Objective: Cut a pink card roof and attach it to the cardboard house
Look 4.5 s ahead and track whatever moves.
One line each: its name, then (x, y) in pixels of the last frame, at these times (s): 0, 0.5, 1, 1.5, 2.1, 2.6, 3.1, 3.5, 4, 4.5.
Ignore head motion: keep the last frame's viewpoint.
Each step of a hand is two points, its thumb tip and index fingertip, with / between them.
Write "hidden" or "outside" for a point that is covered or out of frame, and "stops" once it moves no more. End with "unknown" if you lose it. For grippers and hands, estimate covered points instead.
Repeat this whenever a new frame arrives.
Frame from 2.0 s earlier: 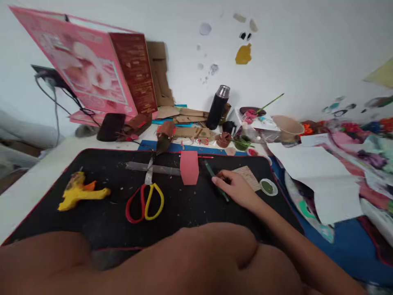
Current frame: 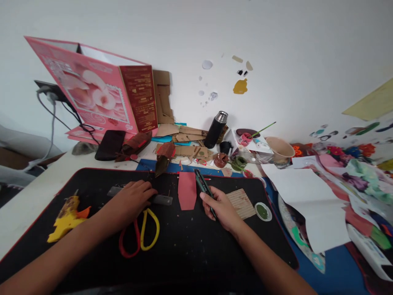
dark green utility knife: (206, 193) (203, 182) (202, 179) (200, 185) (207, 186) stops
red and yellow scissors: (141, 221) (141, 233) (153, 214) stops
left hand: (147, 199)/(157, 197) (166, 201)/(173, 191) (180, 208)/(185, 188) (176, 207)/(183, 193) (180, 178)/(183, 176) (181, 166)/(183, 167) (189, 169)/(190, 169) (190, 221)/(193, 206) (184, 210)/(188, 204) (187, 213)/(191, 212)
right hand: (200, 193)/(205, 198) (196, 187)/(200, 189) (195, 185)/(199, 187) (195, 193)/(200, 193) (200, 194)/(203, 193) stops

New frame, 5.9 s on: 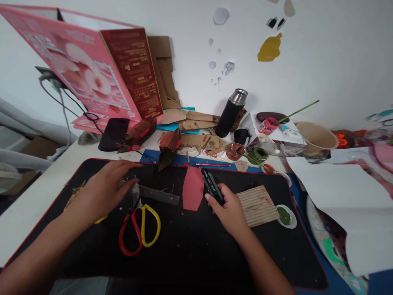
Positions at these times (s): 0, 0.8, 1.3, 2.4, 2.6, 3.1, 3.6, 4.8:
dark green utility knife: (213, 187) (213, 188) (224, 186) (225, 187) (228, 185) (227, 189) (226, 193) (233, 183)
clear plastic ruler: (150, 193) (160, 185) (197, 187) (190, 189) (188, 189) (189, 188) (192, 189) (197, 202)
left hand: (137, 175)/(143, 167) (160, 185)/(156, 182) (191, 181)/(185, 179) unknown
right hand: (207, 195)/(209, 193) (207, 196)/(209, 194) (215, 194)/(217, 194) (217, 193)/(219, 194) (222, 193)/(220, 194) (216, 202)/(218, 199) (215, 204)/(218, 201) (222, 187)/(225, 189)

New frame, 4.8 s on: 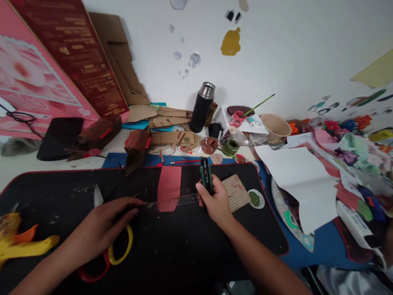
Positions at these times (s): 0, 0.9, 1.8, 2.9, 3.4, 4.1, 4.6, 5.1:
dark green utility knife: (207, 177) (240, 216) (231, 186) (198, 189) (202, 188) (203, 193) (194, 201) (194, 202)
corrugated cardboard square: (234, 193) (234, 193) (223, 172) stops
left hand: (139, 211)/(144, 205) (140, 212)/(144, 209) (143, 214)/(149, 211) (135, 237)/(147, 237) (155, 224)/(169, 210) (155, 232)/(168, 215) stops
right hand: (196, 183)/(200, 184) (234, 219)/(238, 223) (221, 190)/(222, 193) (195, 193)/(194, 189) (197, 193)/(198, 189) (197, 196)/(199, 192) (189, 209)/(194, 201) (191, 207)/(193, 202)

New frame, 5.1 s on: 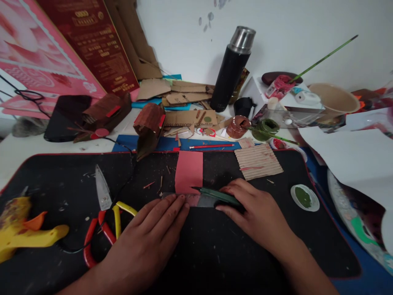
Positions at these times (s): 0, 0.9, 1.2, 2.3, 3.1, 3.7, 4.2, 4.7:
dark green utility knife: (220, 197) (219, 200) (219, 200) (220, 194) (221, 194) (234, 185) (220, 198) (216, 197)
right hand: (218, 203)/(220, 196) (220, 203)/(219, 198) (220, 202)/(219, 195) (222, 200)/(221, 194) (222, 200)/(221, 193) (227, 193)/(228, 191) (222, 206)/(212, 195) (227, 205)/(216, 191)

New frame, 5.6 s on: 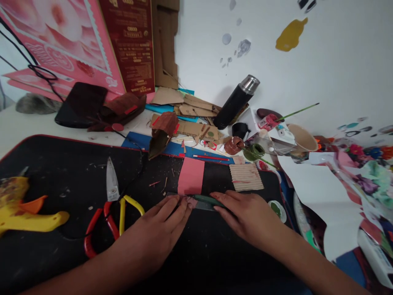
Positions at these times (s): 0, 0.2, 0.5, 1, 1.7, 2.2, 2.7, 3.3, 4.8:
right hand: (218, 207)/(210, 196) (219, 207)/(210, 197) (218, 207)/(210, 197) (218, 207)/(210, 196) (217, 208)/(209, 196) (218, 207)/(211, 199) (223, 208)/(211, 199) (229, 208)/(214, 200) (227, 208)/(218, 199)

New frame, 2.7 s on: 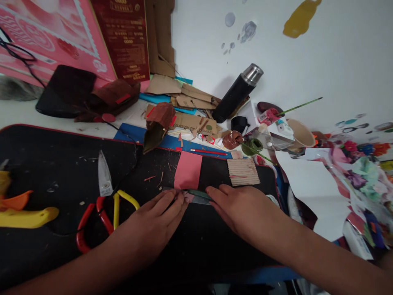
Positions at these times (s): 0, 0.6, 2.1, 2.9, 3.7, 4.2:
dark green utility knife: (204, 196) (205, 196) (212, 198) (210, 197) (210, 197) (207, 196)

